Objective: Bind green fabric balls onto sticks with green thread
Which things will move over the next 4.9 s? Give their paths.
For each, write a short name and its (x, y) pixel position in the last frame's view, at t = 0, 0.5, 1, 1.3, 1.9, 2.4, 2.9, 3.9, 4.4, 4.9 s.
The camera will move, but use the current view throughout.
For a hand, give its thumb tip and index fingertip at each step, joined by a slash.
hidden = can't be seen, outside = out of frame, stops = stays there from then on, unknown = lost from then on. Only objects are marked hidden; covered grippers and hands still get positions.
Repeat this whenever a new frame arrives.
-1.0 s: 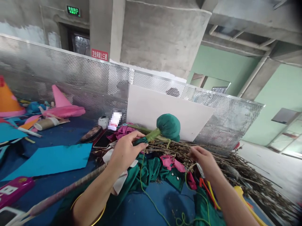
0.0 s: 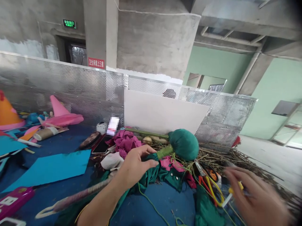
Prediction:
stick with green fabric ball head: (161, 153) (165, 155) (166, 156) (166, 155) (164, 173) (171, 177) (176, 178) (169, 164) (165, 154) (171, 158)
green thread: (147, 200) (152, 198) (171, 190) (169, 195) (177, 205) (182, 205) (182, 204) (174, 183) (169, 171) (175, 191)
left hand: (157, 162)/(156, 157) (162, 164)/(159, 158) (167, 165)/(162, 161) (164, 163)/(161, 160) (163, 177)/(164, 173) (164, 183)/(165, 183) (165, 183)/(173, 177) (165, 172)/(165, 163) (163, 163)/(160, 158) (168, 168)/(166, 166)
right hand: (224, 177)/(222, 174) (161, 170)/(160, 181) (177, 169)/(176, 189) (173, 177)/(170, 194) (175, 161)/(167, 169) stops

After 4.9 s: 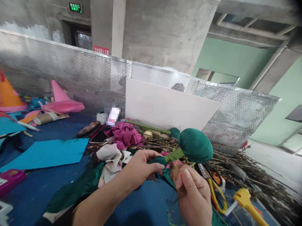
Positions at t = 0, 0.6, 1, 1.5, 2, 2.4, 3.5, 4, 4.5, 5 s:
stick with green fabric ball head: (172, 156) (171, 161) (165, 170) (167, 175) (172, 178) (178, 179) (170, 158) (168, 151) (172, 156) (173, 156)
green thread: (175, 200) (177, 204) (175, 201) (192, 211) (188, 215) (186, 215) hidden (170, 194) (173, 208) (166, 209)
left hand: (167, 168)/(165, 164) (162, 170)/(165, 166) (164, 175)/(165, 171) (164, 179)/(165, 178) (164, 182)/(168, 179) (169, 180)/(174, 178) (163, 167)/(163, 160) (163, 161)/(161, 156) (167, 166)/(165, 161) (159, 165)/(162, 157)
right hand: (184, 170)/(180, 191) (181, 166)/(176, 187) (180, 164)/(174, 175) (176, 162)/(170, 175) (176, 156)/(169, 164) (176, 156)/(169, 163) unknown

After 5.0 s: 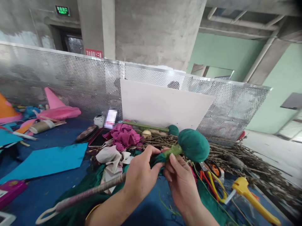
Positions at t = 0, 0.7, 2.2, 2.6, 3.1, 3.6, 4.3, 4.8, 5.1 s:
stick with green fabric ball head: (170, 153) (170, 157) (171, 155) (166, 149) (166, 149) (165, 150) (161, 143) (162, 144) (163, 147)
green thread: (165, 204) (199, 185) (204, 185) (197, 177) (165, 201) (172, 202) (168, 190) (170, 203) (170, 205)
left hand: (157, 163)/(159, 155) (167, 162)/(164, 158) (161, 163)/(159, 164) (158, 156)/(157, 156) (158, 156)/(160, 151) (157, 156)/(159, 150) (154, 151)/(155, 145) (154, 153)/(156, 149) (155, 154)/(156, 155)
right hand: (172, 154)/(170, 155) (168, 159)/(168, 163) (170, 155)/(168, 153) (176, 152)/(172, 153) (164, 156)/(166, 166) (164, 159)/(166, 169) (166, 157)/(166, 151) (169, 160)/(166, 171) (165, 164)/(167, 177)

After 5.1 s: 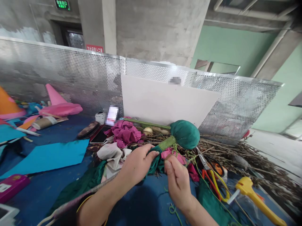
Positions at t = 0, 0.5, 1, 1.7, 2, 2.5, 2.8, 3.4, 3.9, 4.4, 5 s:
stick with green fabric ball head: (164, 145) (162, 154) (165, 165) (172, 164) (169, 163) (170, 159) (172, 158) (164, 144) (169, 150) (168, 155) (166, 166)
green thread: (171, 204) (175, 202) (177, 201) (180, 202) (180, 199) (213, 188) (193, 181) (177, 190) (174, 199) (174, 202) (175, 202)
left hand: (156, 151)/(157, 153) (157, 157)/(157, 154) (159, 167)/(160, 164) (158, 166)/(168, 159) (158, 167)/(169, 162) (157, 161)/(163, 157) (163, 161)/(165, 158) (162, 152)/(158, 151) (168, 158)/(163, 160) (160, 162)/(163, 156) (158, 171)/(159, 169)
right hand: (167, 162)/(168, 175) (175, 155)/(172, 167) (171, 155)/(167, 163) (174, 152)/(170, 160) (174, 152)/(169, 159) (198, 153)/(198, 161) (179, 153)/(183, 151) (175, 171)/(168, 180) (182, 161)/(181, 181) (178, 161)/(176, 182) (173, 154)/(167, 165)

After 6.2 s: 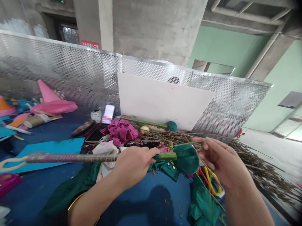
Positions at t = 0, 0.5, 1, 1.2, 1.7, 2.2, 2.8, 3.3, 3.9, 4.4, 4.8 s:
stick with green fabric ball head: (164, 156) (166, 150) (161, 143) (163, 144) (167, 149) (161, 151) (164, 163) (166, 163) (166, 158) (168, 152) (160, 141)
green thread: (208, 179) (188, 184) (163, 191) (172, 159) (170, 194) (167, 189) (174, 197) (173, 195) (207, 190) (182, 171) (166, 158)
left hand: (151, 158)/(158, 153) (158, 156)/(160, 151) (156, 150)/(156, 148) (159, 154)/(159, 157) (160, 157)/(161, 157) (154, 156)/(154, 155) (157, 167)/(158, 163) (157, 166)/(167, 159) (154, 160)/(159, 156) (160, 158)/(161, 152) (155, 149)/(155, 145)

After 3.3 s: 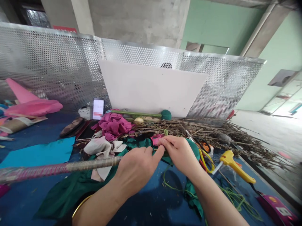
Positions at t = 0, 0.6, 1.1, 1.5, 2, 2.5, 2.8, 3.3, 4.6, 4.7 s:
stick with green fabric ball head: (159, 153) (159, 147) (159, 142) (150, 131) (155, 135) (153, 144) (153, 148) (156, 153) (160, 146) (158, 142)
green thread: (166, 182) (198, 174) (174, 158) (157, 148) (156, 178) (161, 183) (167, 181) (169, 182) (190, 177) (186, 173)
left hand: (150, 157)/(160, 148) (147, 151)/(152, 146) (151, 149)/(153, 142) (145, 140)/(146, 136) (151, 144)/(151, 146) unknown
right hand: (161, 140)/(159, 150) (183, 134)/(185, 142) unknown

